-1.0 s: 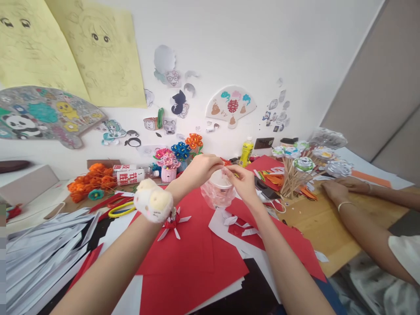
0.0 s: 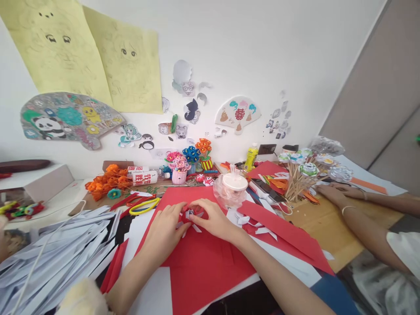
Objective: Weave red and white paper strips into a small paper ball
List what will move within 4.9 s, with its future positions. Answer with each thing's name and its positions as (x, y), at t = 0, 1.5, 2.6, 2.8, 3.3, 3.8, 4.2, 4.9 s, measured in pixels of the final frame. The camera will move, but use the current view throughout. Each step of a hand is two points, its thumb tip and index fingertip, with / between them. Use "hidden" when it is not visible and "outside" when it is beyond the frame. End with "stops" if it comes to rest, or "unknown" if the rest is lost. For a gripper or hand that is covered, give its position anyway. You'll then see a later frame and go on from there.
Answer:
red and white woven paper ball: (188, 214) (190, 216) (189, 214) (189, 213) (190, 213) (190, 214) (190, 218) (191, 225)
left hand: (186, 221)/(187, 207) (187, 235)/(186, 209) (189, 229)/(184, 236) (188, 228)/(184, 238) (186, 228)/(186, 237) (183, 231)/(182, 240) (179, 233)/(179, 238) (188, 233)/(188, 222)
right hand: (189, 216)/(187, 210) (202, 213)/(196, 207) (197, 231)/(199, 233) (195, 230)/(198, 232) (194, 227)/(196, 227) (204, 217)/(201, 214) (201, 219)/(199, 218) (193, 236)/(190, 215)

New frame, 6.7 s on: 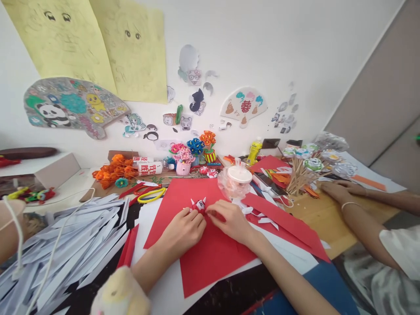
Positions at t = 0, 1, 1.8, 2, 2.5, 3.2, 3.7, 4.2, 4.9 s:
left hand: (202, 220)/(200, 226) (196, 218)/(196, 223) (198, 220)/(196, 226) (198, 219)/(197, 222) (199, 219)/(198, 222) (200, 225)/(196, 234) stops
right hand: (211, 214)/(207, 214) (203, 216)/(204, 217) (205, 218)/(207, 224) (205, 218)/(207, 223) (204, 218)/(206, 223) (207, 220)/(208, 228) (207, 218)/(204, 223) stops

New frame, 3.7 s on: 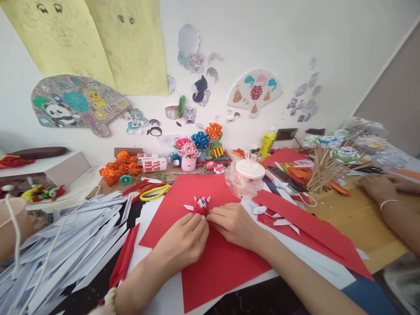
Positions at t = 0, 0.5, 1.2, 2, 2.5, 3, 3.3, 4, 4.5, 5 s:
left hand: (205, 226)/(202, 233) (204, 226)/(201, 235) (201, 222)/(200, 233) (204, 214)/(206, 214) (200, 215)/(205, 215) (200, 221)/(199, 227) (194, 215)/(199, 220) (201, 217)/(204, 222) (198, 212)/(198, 218) (202, 208)/(200, 218)
right hand: (212, 219)/(209, 223) (211, 218)/(208, 223) (209, 218)/(209, 224) (211, 212)/(208, 213) (211, 214)/(207, 214) (212, 216)/(207, 221) (208, 215)/(207, 218) (212, 212)/(210, 220) (203, 224)/(211, 223) (209, 222)/(211, 231)

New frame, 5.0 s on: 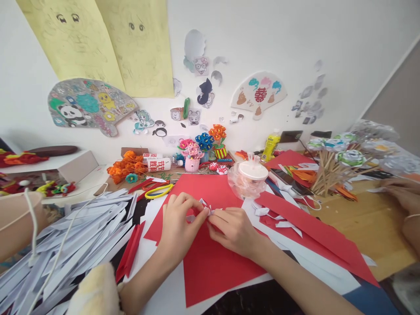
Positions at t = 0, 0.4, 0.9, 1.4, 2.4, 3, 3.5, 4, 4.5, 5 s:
red and white woven paper ball: (204, 209) (202, 213) (201, 212) (201, 209) (201, 206) (212, 204) (211, 203) (210, 203) (206, 206) (207, 207)
left hand: (204, 207)/(202, 217) (203, 204)/(201, 214) (203, 203)/(200, 213) (201, 212)/(200, 219) (201, 221)/(202, 228) (205, 220)/(205, 225) (204, 219)/(205, 226) (204, 219)/(204, 226) (206, 222)/(202, 236) (206, 225)/(202, 236)
right hand: (212, 221)/(213, 230) (212, 224)/(212, 233) (211, 225)/(211, 234) (210, 228)/(217, 222) (211, 226)/(213, 228) (213, 218)/(209, 220) (215, 218)/(206, 218) (213, 221)/(205, 217) (216, 220)/(210, 223) (213, 224)/(214, 228)

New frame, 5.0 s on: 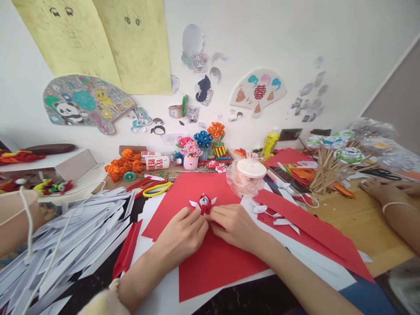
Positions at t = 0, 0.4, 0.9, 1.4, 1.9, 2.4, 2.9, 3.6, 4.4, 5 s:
left hand: (204, 223)/(200, 234) (204, 219)/(200, 228) (204, 219)/(203, 227) (202, 216)/(204, 220) (202, 215)/(204, 220) (205, 222)/(205, 226) (205, 222)/(205, 229) (209, 219)/(208, 227) (204, 217)/(205, 224) (207, 219)/(205, 221)
right hand: (211, 221)/(212, 225) (212, 219)/(212, 224) (214, 220)/(214, 225) (214, 216)/(209, 219) (214, 214)/(213, 220) (219, 216)/(220, 228) (217, 216)/(215, 226) (216, 212)/(213, 223) (216, 211)/(213, 222) (216, 212)/(213, 216)

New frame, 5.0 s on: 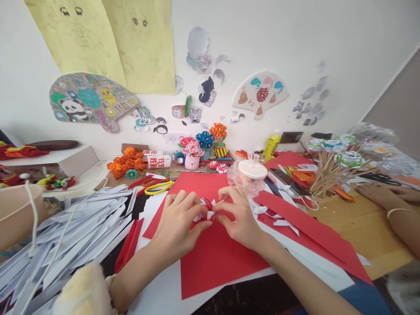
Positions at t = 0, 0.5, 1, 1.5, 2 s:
left hand: (208, 217)/(206, 219) (202, 212)/(207, 220) (198, 211)/(203, 216) (205, 210)/(203, 217) (201, 206)/(200, 212)
right hand: (216, 211)/(214, 214) (217, 210)/(216, 218) (210, 215)/(215, 217) (212, 216)/(211, 225) (211, 222)/(209, 229)

